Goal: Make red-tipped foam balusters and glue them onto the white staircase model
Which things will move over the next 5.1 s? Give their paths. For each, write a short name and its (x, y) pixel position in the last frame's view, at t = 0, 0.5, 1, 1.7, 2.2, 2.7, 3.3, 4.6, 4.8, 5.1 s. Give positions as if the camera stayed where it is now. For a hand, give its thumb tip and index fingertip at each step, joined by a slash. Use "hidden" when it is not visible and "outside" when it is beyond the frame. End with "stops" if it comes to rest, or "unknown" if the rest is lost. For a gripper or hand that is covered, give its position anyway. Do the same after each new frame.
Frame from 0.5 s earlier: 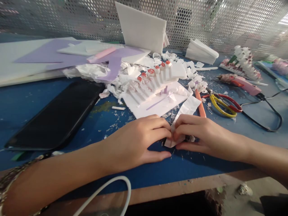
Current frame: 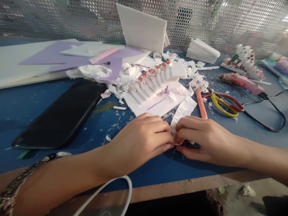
white paper strip: (182, 113) (182, 112) (183, 114) (185, 123) (187, 126) (185, 128) (184, 130) (196, 128) stops
left hand: (172, 142)/(171, 145) (170, 138)/(167, 139) (175, 147)/(172, 138) (186, 121)/(182, 123) (186, 122)/(183, 126) (138, 119)/(132, 125) (54, 125)/(49, 98) (196, 123)/(191, 122) (195, 122)/(190, 125) (194, 121)/(188, 127)
right hand: (179, 144)/(179, 144) (181, 140)/(182, 140) (182, 142)/(179, 143) (191, 123)/(188, 117) (189, 130)/(184, 124) (189, 124)/(187, 124) (185, 124)/(186, 125) (194, 117)/(193, 118) (195, 119)/(191, 115) (195, 120)/(193, 117)

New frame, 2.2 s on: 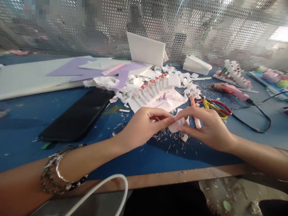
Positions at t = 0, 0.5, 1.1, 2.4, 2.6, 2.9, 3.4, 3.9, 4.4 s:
white paper strip: (178, 122) (178, 125) (177, 127) (187, 125) (187, 125) (187, 125) (186, 124) (186, 122) (185, 120)
left hand: (177, 119)/(176, 124) (139, 116)/(134, 121) (69, 123)/(66, 102) (185, 120)/(182, 121) (185, 119)/(182, 123) (184, 119)/(180, 124) (187, 118)/(178, 126) (187, 115)/(181, 113) (186, 113)/(186, 113)
right hand: (179, 125)/(176, 121) (180, 121)/(179, 122) (177, 122)/(179, 124) (184, 116)/(184, 118) (185, 117)/(182, 115) (185, 117)/(184, 116) (185, 115)/(182, 111) (184, 116)/(184, 116) (188, 116)/(182, 113)

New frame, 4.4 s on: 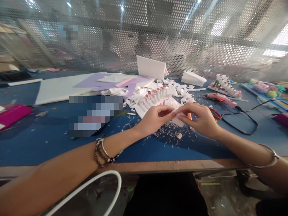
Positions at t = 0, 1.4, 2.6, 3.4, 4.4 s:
left hand: (178, 114)/(179, 115) (180, 118)/(178, 121) (180, 118)/(176, 118) (179, 116)/(174, 116) (178, 114)/(176, 123)
right hand: (180, 116)/(175, 114) (179, 114)/(181, 114) (179, 114)/(178, 115) (179, 114)/(178, 111) (184, 118)/(178, 119)

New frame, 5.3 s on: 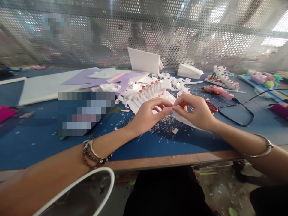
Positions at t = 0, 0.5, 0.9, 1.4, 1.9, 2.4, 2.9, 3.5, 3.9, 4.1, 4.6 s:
white paper strip: (181, 117) (180, 117) (179, 114) (179, 122) (179, 121) (176, 119) (177, 96) (170, 109) stops
left hand: (173, 108)/(173, 108) (172, 108)/(171, 110) (170, 107)/(168, 107) (171, 108)/(173, 105) (173, 110)/(171, 101) (171, 104)/(173, 104) (173, 78)/(172, 77) (172, 123)/(167, 126) (170, 132)/(169, 132) stops
right hand: (175, 108)/(175, 109) (176, 107)/(174, 106) (177, 107)/(175, 104) (173, 108)/(173, 103) (174, 107)/(170, 106) (173, 105)/(174, 107) (172, 76)/(172, 76) (176, 123)/(178, 126) (176, 132)/(175, 134) (175, 130)/(175, 132) (175, 128)/(175, 131)

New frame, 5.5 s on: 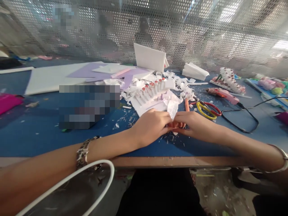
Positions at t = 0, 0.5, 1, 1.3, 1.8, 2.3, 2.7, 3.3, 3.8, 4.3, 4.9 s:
white paper strip: (172, 110) (174, 109) (179, 109) (179, 106) (179, 106) (182, 109) (183, 111) (186, 116) stops
left hand: (174, 128)/(171, 127) (175, 106)/(174, 105) (180, 106)/(177, 109) (178, 101)/(176, 103) (178, 103)/(179, 103) (179, 105)/(181, 105) (178, 104)/(180, 103) (177, 105)/(178, 108) (179, 104)/(177, 101) (177, 102)/(177, 100) (180, 103)/(182, 104)
right hand: (175, 129)/(175, 129) (177, 105)/(175, 105) (180, 104)/(178, 102) (180, 103)/(177, 97) (180, 104)/(175, 102) (179, 103)/(182, 104) (179, 102)/(184, 103) (180, 104)/(182, 103) (180, 100)/(182, 103) (181, 100)/(181, 101) (182, 101)/(185, 102)

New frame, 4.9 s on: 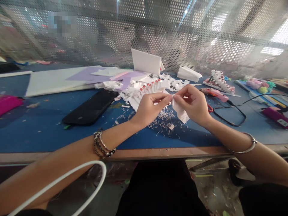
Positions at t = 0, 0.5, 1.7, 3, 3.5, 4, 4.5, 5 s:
white paper strip: (180, 109) (176, 103) (180, 107) (178, 108) (176, 102) (177, 102) (181, 106) (179, 108)
right hand: (175, 97)/(178, 98) (174, 100)/(172, 96) (174, 98)/(176, 99) (173, 99)/(176, 99) (177, 102)/(172, 101) (176, 100)/(176, 101) (176, 97)/(177, 98) (173, 100)/(175, 100)

